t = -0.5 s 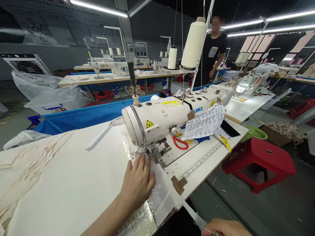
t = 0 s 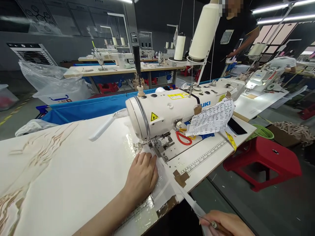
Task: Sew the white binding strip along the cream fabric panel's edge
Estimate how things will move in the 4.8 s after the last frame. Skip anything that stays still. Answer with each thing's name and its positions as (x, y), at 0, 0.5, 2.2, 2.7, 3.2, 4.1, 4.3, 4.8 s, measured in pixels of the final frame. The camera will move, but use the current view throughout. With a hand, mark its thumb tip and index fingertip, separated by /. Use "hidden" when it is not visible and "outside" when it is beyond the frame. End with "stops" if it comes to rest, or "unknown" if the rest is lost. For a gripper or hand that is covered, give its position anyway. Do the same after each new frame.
wooden-handled awl: hidden hidden hidden (181, 198) (173, 190) (160, 209) hidden hidden
sheer cream fabric panel: (168, 185) (168, 179) (164, 180) (161, 179) (160, 175) (153, 177) (162, 168) (151, 160)
left hand: (155, 166)/(156, 157) (155, 166)/(156, 156) (150, 163)/(153, 153) (152, 165)/(155, 155) (153, 167)/(156, 156) (148, 151)/(149, 152) (150, 152)/(150, 153) (150, 153)/(152, 153)

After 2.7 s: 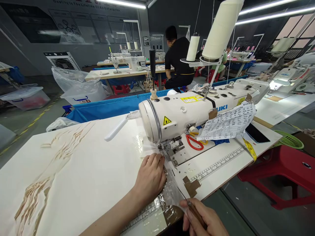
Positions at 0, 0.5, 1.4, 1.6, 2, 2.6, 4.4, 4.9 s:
wooden-handled awl: (192, 207) (184, 198) (171, 218) hidden hidden hidden hidden hidden
sheer cream fabric panel: (171, 184) (170, 179) (163, 181) (171, 173) (160, 163) (159, 163) (175, 187) (178, 189)
left hand: (162, 168)/(165, 158) (163, 170)/(166, 159) (158, 153)/(159, 154) (160, 155)/(159, 155) (160, 156)/(162, 155) (160, 155)/(160, 154) (158, 164)/(166, 157) (156, 165)/(164, 156)
right hand: (186, 205)/(177, 207) (179, 196)/(172, 199) (180, 224)/(164, 210) (185, 190)/(176, 181) (173, 172)/(169, 166) (172, 171)/(168, 165) unknown

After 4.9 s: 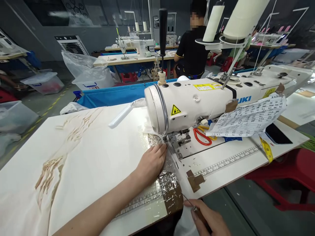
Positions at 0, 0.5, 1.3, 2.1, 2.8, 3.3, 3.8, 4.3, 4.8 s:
wooden-handled awl: hidden hidden (187, 175) (181, 167) hidden hidden hidden (198, 216) (218, 202)
sheer cream fabric panel: (180, 181) (183, 192) (178, 187) (174, 184) (165, 172) (169, 178) (172, 184) (175, 191) (182, 196)

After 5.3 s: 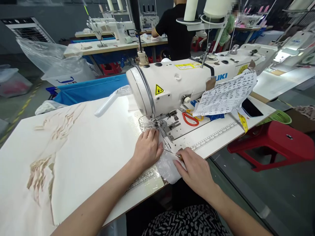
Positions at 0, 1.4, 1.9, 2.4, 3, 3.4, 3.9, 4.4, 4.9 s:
wooden-handled awl: (179, 156) (158, 154) (155, 162) hidden hidden hidden hidden (177, 174) (179, 170)
sheer cream fabric panel: (168, 165) (153, 163) (157, 147) (158, 146) (157, 145) (156, 144) (158, 146) (166, 163) (168, 165)
left hand: (161, 141)/(159, 130) (153, 133)/(157, 130) (154, 130)/(156, 131) (154, 130)/(154, 132) (154, 130)/(155, 129) (153, 129)/(152, 131) (154, 131)/(158, 131) (155, 137)/(161, 133) (154, 142)/(161, 133)
right hand: (178, 158)/(176, 158) (158, 157)/(146, 157) (159, 164)/(148, 160) (170, 141)/(166, 139) (167, 140)/(163, 138) (167, 141)/(163, 138) (168, 143)/(164, 137) (184, 178)/(173, 174) (185, 173)/(173, 165)

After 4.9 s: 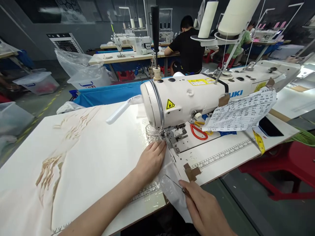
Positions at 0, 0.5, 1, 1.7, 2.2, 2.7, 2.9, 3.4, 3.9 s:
wooden-handled awl: (184, 190) (184, 181) (181, 172) (175, 163) (175, 164) (184, 169) (194, 166) stops
sheer cream fabric panel: (172, 182) (171, 177) (172, 172) (171, 163) (164, 162) (171, 161) (172, 156) (167, 150) (158, 140)
left hand: (160, 153)/(167, 145) (160, 153)/(166, 143) (162, 154)/(167, 142) (165, 156)/(168, 145) (156, 147)/(162, 140) (167, 155)/(168, 146) (169, 156)/(168, 146) stops
right hand: (190, 194)/(178, 184) (190, 187)/(178, 176) (186, 177)/(176, 169) (180, 168)/(172, 161) (176, 167)/(169, 161) (186, 171)/(178, 167) (191, 166)/(185, 166) (191, 166)/(185, 164) (192, 167)/(188, 159)

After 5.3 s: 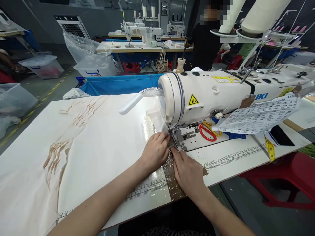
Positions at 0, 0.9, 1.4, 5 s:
wooden-handled awl: (176, 148) (173, 161) (160, 161) hidden
sheer cream fabric panel: (44, 177) (19, 213) (66, 185) (189, 175)
left hand: (166, 145)/(171, 137) (5, 214)/(12, 216) (92, 190)/(99, 192) (175, 153)/(174, 141)
right hand: (176, 158)/(171, 149) (173, 168)/(170, 155) (151, 164)/(148, 155) unknown

